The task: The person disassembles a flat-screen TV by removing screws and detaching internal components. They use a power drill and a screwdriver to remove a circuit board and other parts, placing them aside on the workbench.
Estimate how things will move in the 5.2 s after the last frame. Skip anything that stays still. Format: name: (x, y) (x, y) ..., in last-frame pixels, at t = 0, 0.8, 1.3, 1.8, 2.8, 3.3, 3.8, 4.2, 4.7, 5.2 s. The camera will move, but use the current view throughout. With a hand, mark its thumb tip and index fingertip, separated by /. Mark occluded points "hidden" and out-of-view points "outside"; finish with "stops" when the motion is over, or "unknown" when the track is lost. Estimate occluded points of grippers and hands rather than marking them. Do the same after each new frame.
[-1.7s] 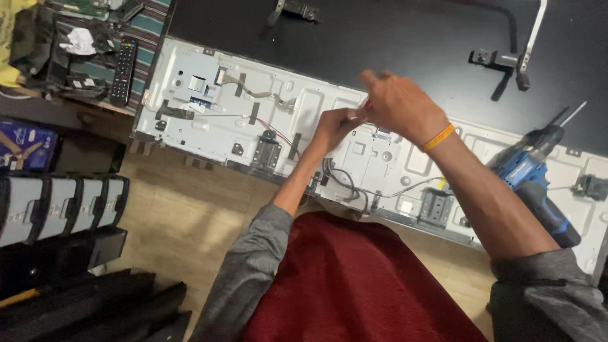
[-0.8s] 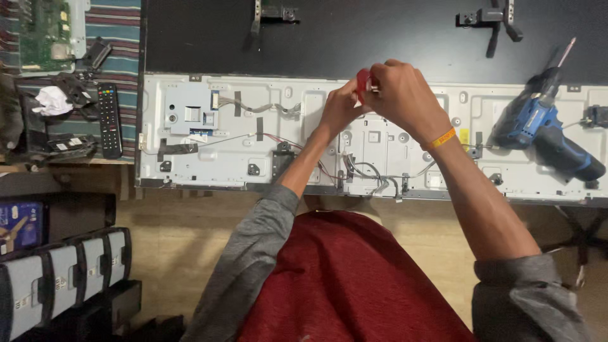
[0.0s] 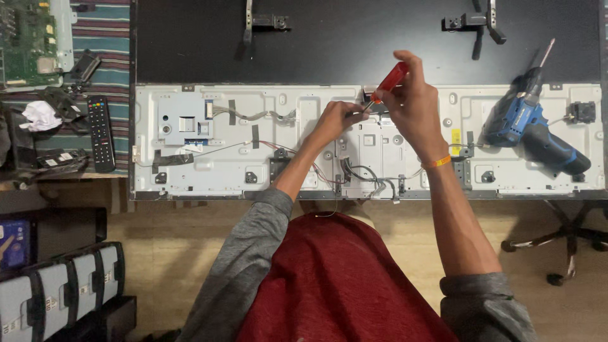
red-handled screwdriver: (383, 88) (382, 92) (378, 96) (368, 91) (329, 75) (329, 75) (317, 83) (342, 88) (356, 92) (440, 109)
left hand: (367, 116)/(366, 111) (370, 120)/(367, 115) (369, 114)/(371, 108) (361, 107)/(356, 104) (321, 126)/(331, 126) (337, 119)/(345, 121) (334, 118)/(340, 118) (184, 90)/(190, 92) (90, 75)/(89, 71) (307, 133)/(307, 126)
right hand: (381, 90)/(398, 54) (377, 94)/(389, 59) (375, 101)/(383, 63) (389, 83)/(393, 72) (340, 106)/(341, 104) (339, 127)/(341, 109) (326, 84)/(326, 85) (359, 88)/(353, 91) (385, 111)/(381, 109) (449, 118)/(437, 115)

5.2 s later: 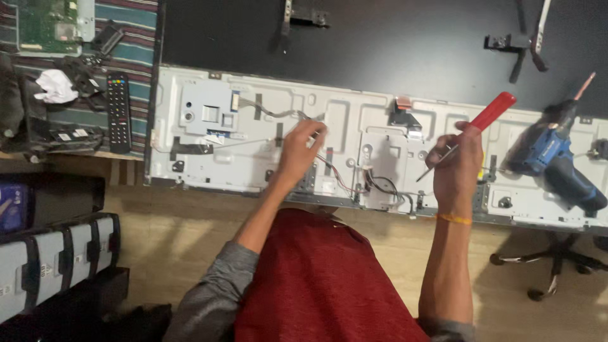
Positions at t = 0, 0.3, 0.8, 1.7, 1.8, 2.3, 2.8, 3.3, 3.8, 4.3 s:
red-handled screwdriver: (473, 129) (437, 138) (424, 164) (422, 165) (422, 166) (420, 169) (423, 186) (424, 183) hidden hidden
left hand: (321, 132)/(321, 125) (377, 156)/(380, 145) (377, 156)/(381, 148) (377, 155)/(380, 146) (375, 153)/(378, 144) (382, 147)/(388, 135) (393, 147)/(388, 140) (389, 144)/(386, 136) (397, 141)/(390, 135) (390, 134)/(393, 123)
right hand: (473, 135)/(459, 130) (414, 133)/(434, 113) (393, 148)/(426, 117) (394, 147)/(424, 118) (394, 147)/(423, 119) (401, 142)/(418, 138) (390, 143)/(409, 122) (399, 151)/(393, 145) (400, 139)/(411, 127) (388, 137)/(402, 116)

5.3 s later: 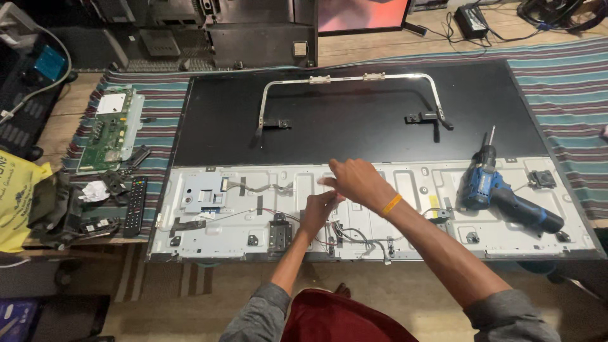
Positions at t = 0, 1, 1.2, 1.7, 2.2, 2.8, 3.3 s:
red-handled screwdriver: hidden (337, 186) (355, 178) (412, 185) (426, 239) (401, 255) (395, 261)
left hand: (340, 198)/(341, 192) (340, 203)/(337, 183) (337, 202)/(337, 190) (313, 187)/(320, 185) (312, 208)/(323, 200) (321, 237)/(331, 246) (320, 250)/(331, 259)
right hand: (325, 186)/(337, 178) (329, 194)/(330, 177) (349, 182)/(354, 161) (409, 184)/(430, 164) (425, 237)/(460, 218) (400, 255)/(426, 234) (393, 264)/(417, 241)

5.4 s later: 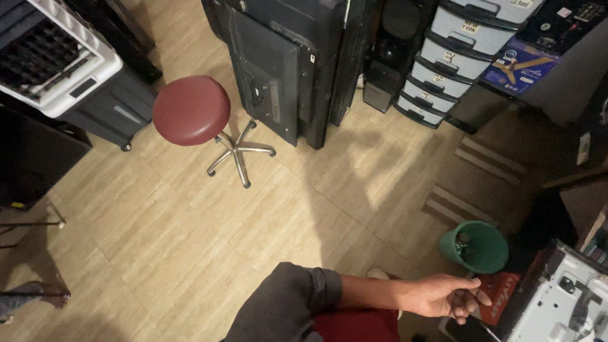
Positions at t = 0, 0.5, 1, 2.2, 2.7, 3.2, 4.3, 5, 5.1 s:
left hand: (473, 284)/(480, 305) (476, 285)/(483, 307) outside outside outside outside outside outside outside

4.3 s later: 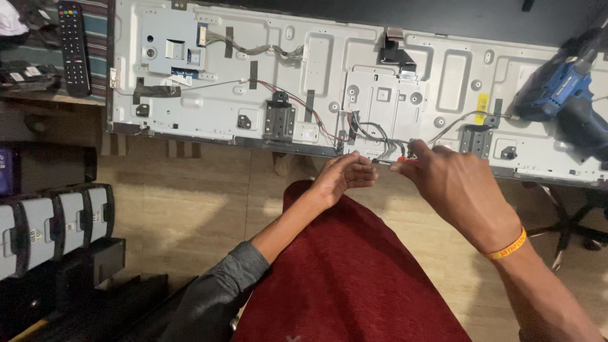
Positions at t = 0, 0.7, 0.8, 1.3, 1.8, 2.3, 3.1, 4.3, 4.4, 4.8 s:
red-handled screwdriver: (403, 162) (421, 162) (420, 162) (417, 162) (414, 162) (411, 159) (399, 163) (405, 153) (409, 147) (449, 151)
left hand: (357, 152)/(366, 163) (367, 162)/(376, 170) (367, 163)/(376, 167) (369, 163)/(381, 165) (369, 164)/(380, 163) (349, 154)/(351, 171) (347, 142)/(351, 156) (378, 156)/(384, 145) (361, 149)/(373, 145) (358, 143)/(373, 150)
right hand: (403, 167)/(416, 157) (431, 174)/(439, 157) (428, 175)/(437, 158) (426, 177)/(432, 160) (423, 175)/(432, 158) (422, 171)/(436, 155) (409, 175)/(406, 158) (395, 156)/(400, 145) (400, 155)/(406, 140) (418, 156)/(438, 140)

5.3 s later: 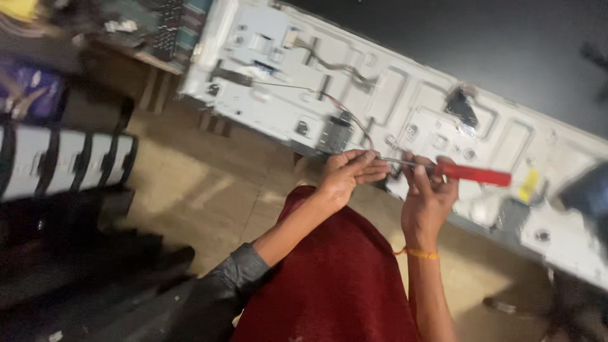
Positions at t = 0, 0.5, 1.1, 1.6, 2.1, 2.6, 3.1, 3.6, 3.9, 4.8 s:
red-handled screwdriver: (447, 170) (379, 70) (357, 11) outside (565, 33) (586, 32) outside outside outside hidden
blue cordless drill: (589, 195) (589, 195) (589, 195) (589, 195) (589, 195) (595, 215) outside outside (571, 340) (575, 280)
left hand: (367, 150)/(375, 154) (193, 16)/(201, 18) outside (270, 13)/(277, 12) (423, 88)/(421, 90) (450, 41)/(453, 35) (456, 152)/(457, 144) (493, 254)/(496, 255) (494, 252)/(496, 257) (479, 253)/(480, 262)
right hand: (423, 171)/(443, 161) (396, 99)/(417, 86) (377, 88)/(393, 80) (355, 85)/(365, 79) (472, 149)/(487, 137) (593, 253)/outside outside outside/(586, 340) outside outside

